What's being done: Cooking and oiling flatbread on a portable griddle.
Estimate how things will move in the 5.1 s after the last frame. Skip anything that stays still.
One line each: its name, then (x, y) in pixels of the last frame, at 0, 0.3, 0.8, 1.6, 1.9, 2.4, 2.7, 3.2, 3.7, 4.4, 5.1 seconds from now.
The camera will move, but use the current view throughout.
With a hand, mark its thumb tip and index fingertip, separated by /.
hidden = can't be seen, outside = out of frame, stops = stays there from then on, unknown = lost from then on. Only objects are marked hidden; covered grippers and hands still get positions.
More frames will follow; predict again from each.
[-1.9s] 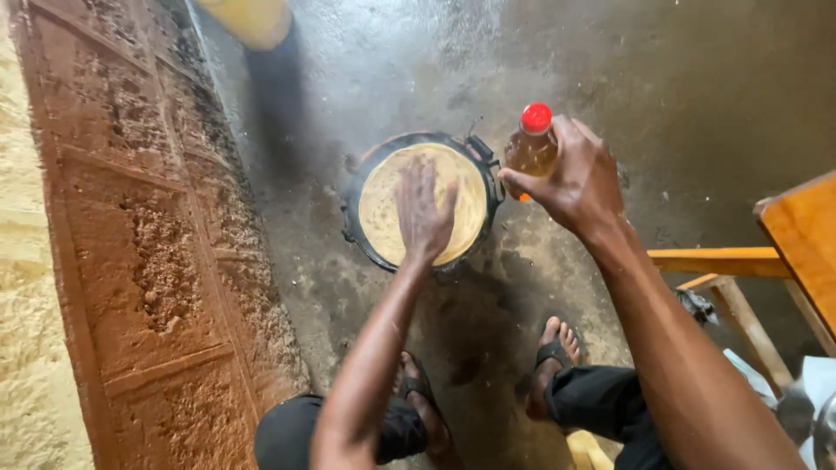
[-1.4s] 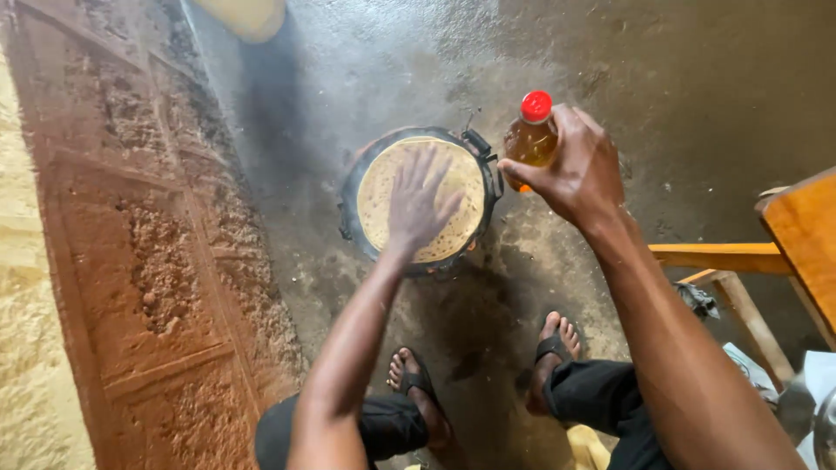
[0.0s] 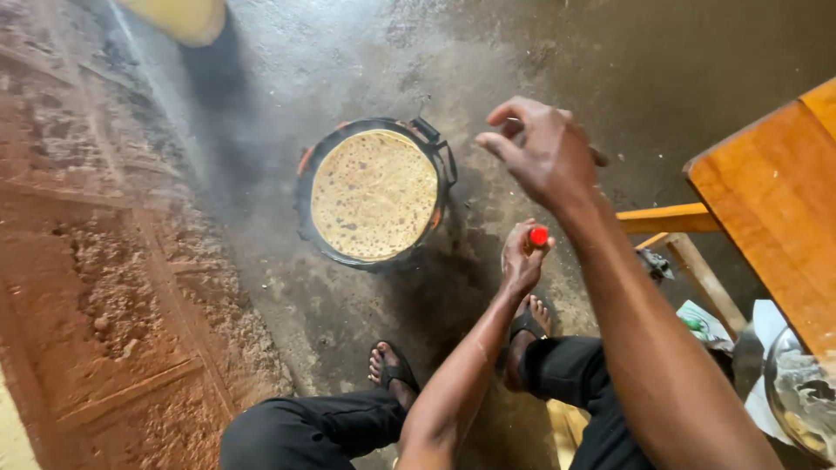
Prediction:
oil bottle with red cap: (533, 244) (531, 264) stops
metal spoon: (596, 155) hidden hidden (309, 178) (401, 191) (400, 181) (400, 193) (402, 193) (387, 180) (287, 174) (460, 155)
round flatbread: (374, 195) (374, 195) (374, 195) (362, 190) (376, 191) (365, 194) (369, 205) (368, 195) (353, 187) (338, 209) (360, 187)
left hand: (552, 240)/(543, 229) (538, 266)/(540, 248) (469, 247)/(442, 218) (320, 185)/(346, 179) (418, 212)/(426, 193) (420, 205)/(433, 187) (415, 209)/(430, 184) (413, 215)/(426, 191) (397, 200)/(410, 176) (294, 183)/(313, 192) (405, 188)/(394, 154)
right hand: (484, 145)/(487, 130) (499, 105)/(511, 84) (410, 186)/(407, 179) (359, 197)/(348, 162) (344, 188)/(358, 150) (339, 201)/(339, 168) (322, 198)/(316, 171) (324, 202)/(336, 186) (323, 211)/(327, 190) (356, 219)/(351, 182) (451, 153)/(443, 165)

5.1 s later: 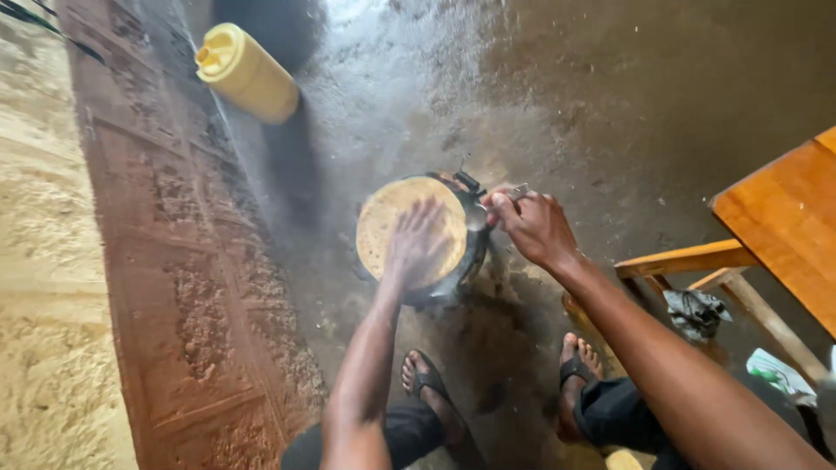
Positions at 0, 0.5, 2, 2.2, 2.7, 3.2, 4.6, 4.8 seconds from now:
metal spoon: (499, 200) (505, 207) hidden (532, 147) (571, 237) (580, 256) (496, 180) (475, 189)
round flatbread: (411, 232) (422, 233) (422, 233) (413, 236) (430, 236) (430, 236) (416, 232) (415, 228)
black round griddle pan: (423, 238) (423, 238) (423, 238) (423, 238) (411, 261) (409, 289) (424, 236) (424, 236)
left hand: (451, 233)/(441, 203) (388, 217)/(395, 207) (462, 237)/(448, 201) (429, 205)/(405, 196) (458, 162)/(457, 160) (363, 234)/(361, 231) (443, 223)/(424, 200) (447, 224)/(430, 198)
right hand: (490, 198)/(485, 209) (497, 208)/(482, 211) (521, 122)/(522, 155) (546, 125)/(535, 153) (589, 234)/(571, 241) (599, 255)/(585, 262) (516, 172)/(502, 182) (484, 185)/(476, 198)

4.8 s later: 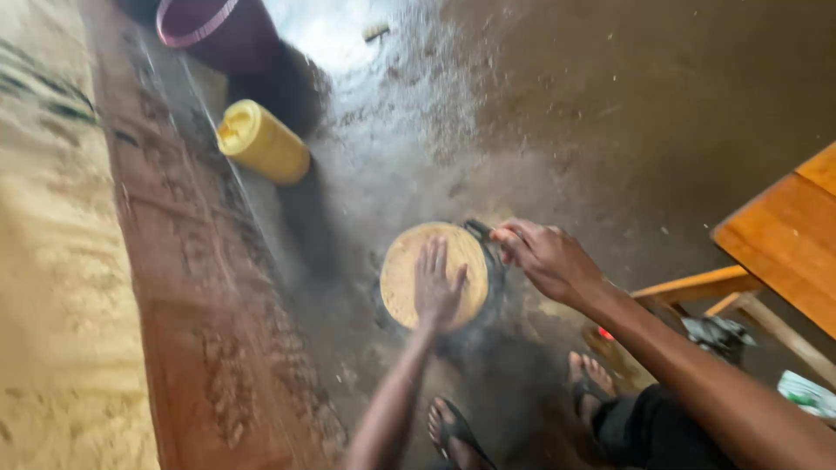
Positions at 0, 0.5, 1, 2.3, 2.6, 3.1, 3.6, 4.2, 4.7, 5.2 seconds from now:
metal spoon: (494, 236) (503, 254) (443, 281) (472, 277) (489, 276) (495, 254) (488, 268) (419, 313) (490, 241) (456, 274)
round flatbread: (434, 275) (436, 279) (412, 284) (440, 273) (375, 290) (399, 269) (430, 274) hidden hidden hidden
round flatbread: hidden hidden hidden hidden (452, 307) (452, 307) (452, 307) (429, 281) (434, 282) (426, 286)
left hand: (464, 270)/(445, 246) (432, 259)/(420, 254) (388, 276)/(397, 274) (433, 271)/(420, 268) (359, 277)/(349, 259) (359, 265)/(347, 244) (440, 270)/(429, 258) (364, 300)/(371, 288) (355, 263)/(365, 250) (442, 266)/(431, 262)
right hand: (503, 232)/(496, 244) (522, 244)/(507, 248) (458, 285)/(446, 281) (495, 276)/(477, 273) (515, 268)/(500, 268) (521, 252)/(505, 251) (502, 259)/(486, 261) (429, 335)/(421, 327) (512, 240)/(500, 241) (487, 266)/(472, 268)

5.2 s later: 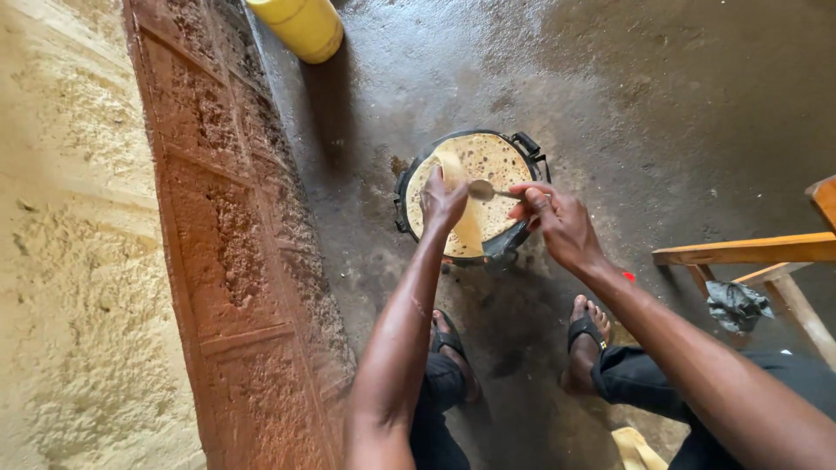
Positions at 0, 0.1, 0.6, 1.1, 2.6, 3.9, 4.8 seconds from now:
oil bottle with red cap: (626, 278) (626, 278) (626, 278) (626, 278) (626, 278) (567, 197) (535, 186)
metal spoon: (494, 192) (510, 195) (548, 189) (543, 195) (598, 193) (669, 188) hidden
round flatbread: (455, 198) (452, 197) (466, 189) (471, 188) (447, 201) stops
left hand: (474, 183)/(461, 177) (465, 182)/(458, 170) (417, 202)/(393, 188) (515, 201)/(508, 188) (440, 188)/(430, 187) (449, 190)/(447, 183) (487, 170)/(472, 165)
right hand: (530, 189)/(513, 189) (542, 187)/(524, 188) (570, 180)/(549, 181) (571, 187)/(551, 187) (649, 148)/(623, 173) (573, 225)/(585, 193) (532, 217)/(554, 172)

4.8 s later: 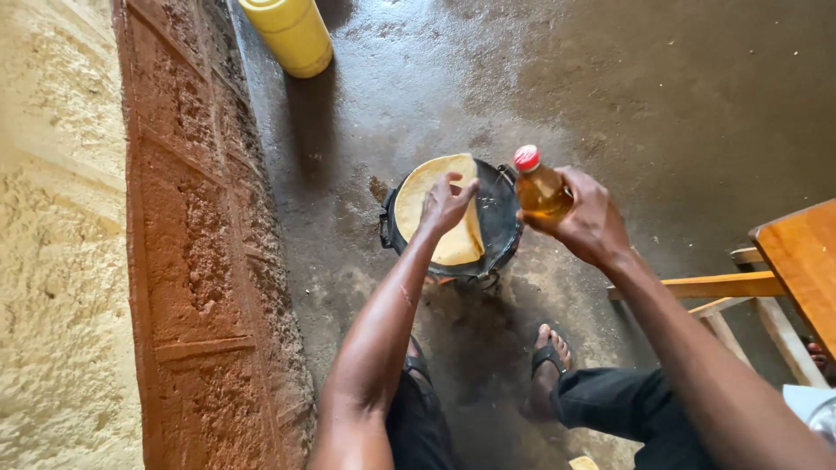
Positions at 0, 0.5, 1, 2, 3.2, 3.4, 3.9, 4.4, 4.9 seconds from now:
oil bottle with red cap: (541, 188) (545, 163) (564, 147) (640, 136) (584, 317) stops
metal spoon: hidden hidden (635, 189) hidden hidden hidden hidden (438, 184) (328, 171)
round flatbread: (439, 209) (442, 196) (445, 206) (453, 214) (465, 202) (465, 202) (453, 211) (450, 203) (465, 216)
left hand: (477, 183)/(459, 179) (472, 198)/(458, 177) (466, 185)/(443, 169) (472, 192)/(458, 173) (435, 164)/(409, 146) (448, 170)/(422, 141) (472, 194)/(448, 183) (431, 211)/(424, 215) (326, 160)/(344, 171)
right hand: (524, 224)/(546, 186) (521, 192)/(549, 158) (536, 178)/(565, 145) (592, 172)/(628, 140) (574, 335)/(579, 304) (585, 345)/(589, 310) (645, 267)/(624, 269) (469, 171)/(443, 159) (435, 247)/(424, 213)

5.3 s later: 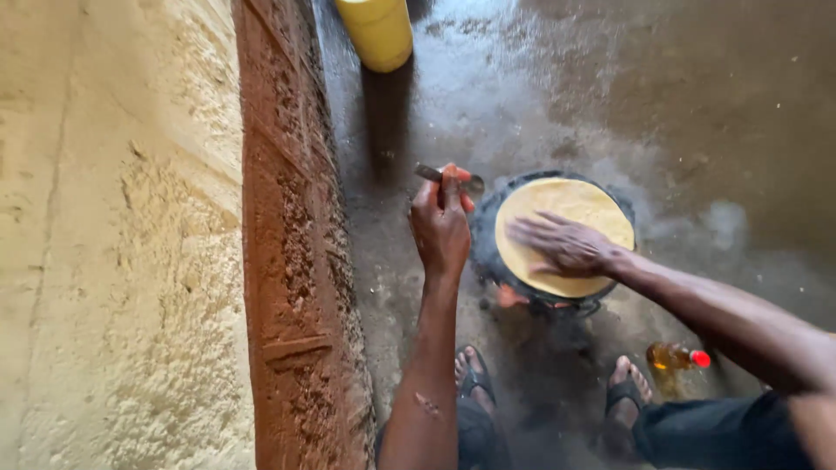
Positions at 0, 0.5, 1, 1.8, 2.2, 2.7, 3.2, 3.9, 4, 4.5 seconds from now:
metal spoon: (448, 178) (457, 186) (464, 173) (625, 271) (643, 255) (627, 246) (638, 234) (645, 243) (641, 244) (634, 234)
round flatbread: (564, 236) (562, 238) (561, 229) (562, 232) (541, 220) (546, 234) (527, 232) (546, 236) (546, 238) (508, 236)
left hand: (450, 175)/(468, 187) (459, 173)/(479, 184) (469, 170)/(486, 182) (603, 250)/(597, 235) (568, 223)/(554, 199) (511, 204)/(512, 196) (517, 203)/(517, 203) (551, 202)/(524, 195) (541, 199)/(519, 192) (470, 210)/(496, 208)
right hand: (524, 272)/(510, 233) (528, 254)/(516, 217) (528, 226)/(527, 200) (654, 230)/(635, 251) (678, 248)/(655, 252) (646, 249)/(618, 243) (664, 241)/(642, 234) (682, 239)/(655, 238) (681, 239)/(652, 236) (661, 238)/(636, 232)

